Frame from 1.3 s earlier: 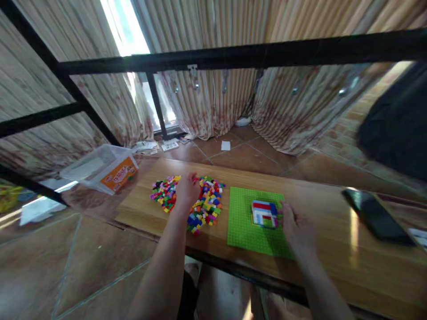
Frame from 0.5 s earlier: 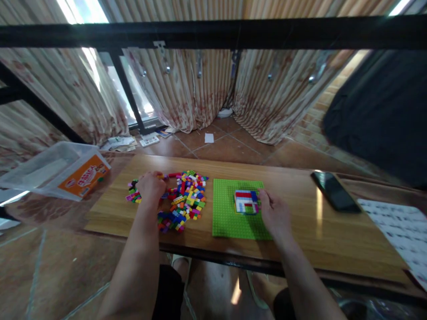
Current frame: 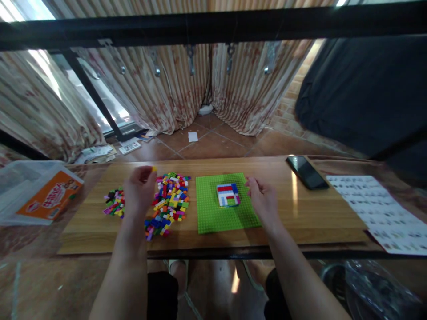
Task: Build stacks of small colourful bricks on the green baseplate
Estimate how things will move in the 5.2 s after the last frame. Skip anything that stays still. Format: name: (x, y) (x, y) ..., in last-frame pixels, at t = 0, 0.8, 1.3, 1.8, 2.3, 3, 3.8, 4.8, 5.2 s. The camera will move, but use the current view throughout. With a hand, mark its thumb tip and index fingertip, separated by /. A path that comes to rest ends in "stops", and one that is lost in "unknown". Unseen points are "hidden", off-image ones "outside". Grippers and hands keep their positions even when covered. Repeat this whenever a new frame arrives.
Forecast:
yellow brick: (154, 169) (243, 194) (237, 197) stops
left hand: (158, 174)/(155, 171) (227, 191)/(226, 191) (216, 190)/(217, 188) (216, 191)/(218, 190) (218, 193)/(220, 191) (218, 193)/(219, 192) (218, 192)/(219, 192) (213, 196)/(216, 194) (171, 188)/(177, 188)
right hand: (250, 177)/(243, 182) (244, 201)/(241, 191) (239, 203)/(235, 192) (244, 195)/(240, 192) (237, 192)/(238, 196) (237, 192)/(239, 198) (239, 190)/(238, 200) (236, 194)/(240, 204) (237, 193)/(240, 204)

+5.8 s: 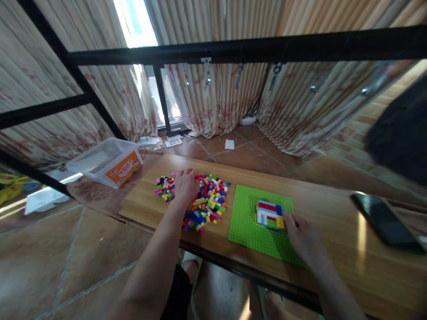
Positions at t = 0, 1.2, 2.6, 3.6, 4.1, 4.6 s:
long red brick: (199, 177) (270, 209) (265, 214) (268, 216) stops
left hand: (196, 179)/(198, 173) (274, 212)/(271, 216) (262, 212)/(260, 214) (248, 199)/(249, 202) (198, 185)/(200, 184) (180, 192)/(183, 187)
right hand: (284, 212)/(281, 226) (277, 216)/(271, 213) (276, 212)/(278, 207) unknown

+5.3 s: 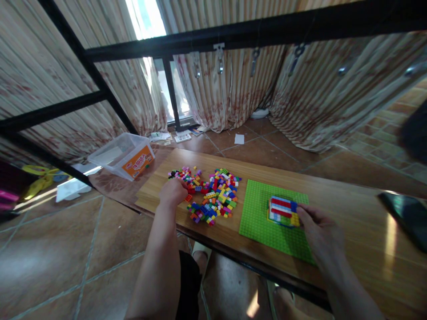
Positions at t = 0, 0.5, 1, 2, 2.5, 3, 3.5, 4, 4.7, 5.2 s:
long red brick: (186, 186) (187, 183) (255, 198) (288, 214) (287, 215) (286, 214) stops
left hand: (184, 193)/(188, 190) (190, 187)/(189, 189) (253, 196)/(249, 205) (282, 210)/(275, 209) (282, 210)/(275, 210) (281, 210)/(274, 210) (280, 211)/(274, 210) (275, 209)/(273, 213) (274, 210)/(272, 217) (273, 210)/(271, 218)

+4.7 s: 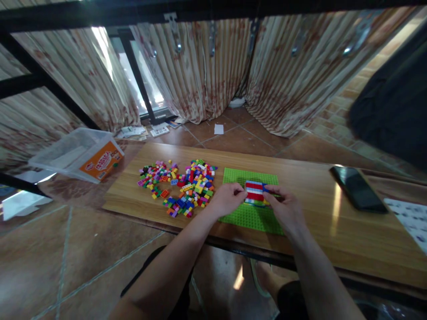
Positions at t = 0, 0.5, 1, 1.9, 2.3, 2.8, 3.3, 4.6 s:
left hand: (246, 194)/(245, 201) (246, 195)/(245, 202) (234, 186)/(235, 192) (201, 167)/(199, 165) (202, 166)/(199, 164) (203, 167)/(200, 169) (251, 199)/(250, 201) (256, 196)/(257, 197)
right hand: (264, 192)/(263, 188) (263, 192)/(263, 188) (263, 192)/(262, 188) (263, 191)/(261, 188) (264, 191)/(261, 188) (264, 192)/(261, 188) (270, 185)/(263, 187) (260, 193)/(264, 185)

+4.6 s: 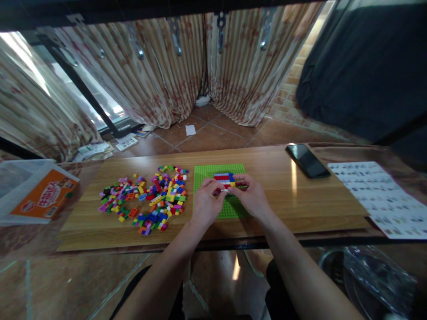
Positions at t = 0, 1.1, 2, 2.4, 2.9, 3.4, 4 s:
small red brick: hidden hidden (217, 183) (222, 185) (223, 185) (217, 184) (236, 177)
tiny white brick: hidden hidden hidden (216, 183) (217, 183) (213, 180) (185, 185)
left hand: (225, 192)/(226, 192) (187, 177)/(191, 174) (214, 179)/(218, 176) (218, 187)/(220, 181) (221, 187)/(222, 184) (214, 183)/(216, 181) (182, 185)/(187, 185)
right hand: (229, 187)/(232, 178) (231, 183)/(232, 179) (227, 185)/(227, 178) (219, 191)/(219, 183) (218, 190)/(220, 185) (222, 188)/(222, 182) (235, 180)/(234, 175)

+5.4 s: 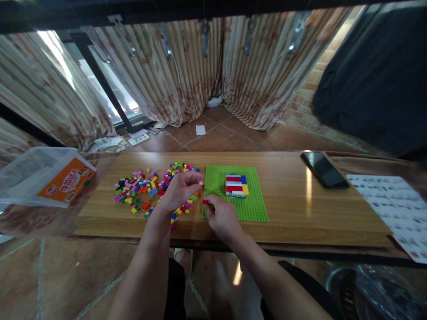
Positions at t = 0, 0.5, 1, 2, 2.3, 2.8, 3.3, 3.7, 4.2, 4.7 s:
small red brick: (206, 202) (210, 193) (211, 194) (220, 196) (226, 215) (222, 208) (218, 200) (215, 195) (218, 196) (207, 194)
tiny white brick: (201, 183) (205, 190) hidden hidden hidden (205, 181) (214, 190) (208, 179) hidden hidden
left hand: (205, 187)/(205, 182) (208, 193)/(210, 190) (210, 192)/(211, 193) (195, 174)/(195, 176) (200, 184)/(200, 182) (208, 185)/(209, 186) (219, 193)/(221, 193) (210, 182)/(209, 182) (186, 167)/(184, 171) (180, 168)/(179, 169)
right hand: (206, 206)/(200, 203) (207, 197)/(206, 192) (209, 198)/(207, 203) (222, 196)/(217, 202) (218, 193)/(213, 199) (217, 190)/(212, 197) (217, 190)/(215, 197) (217, 194)/(215, 199) (218, 190)/(215, 189) (213, 170)/(204, 175)

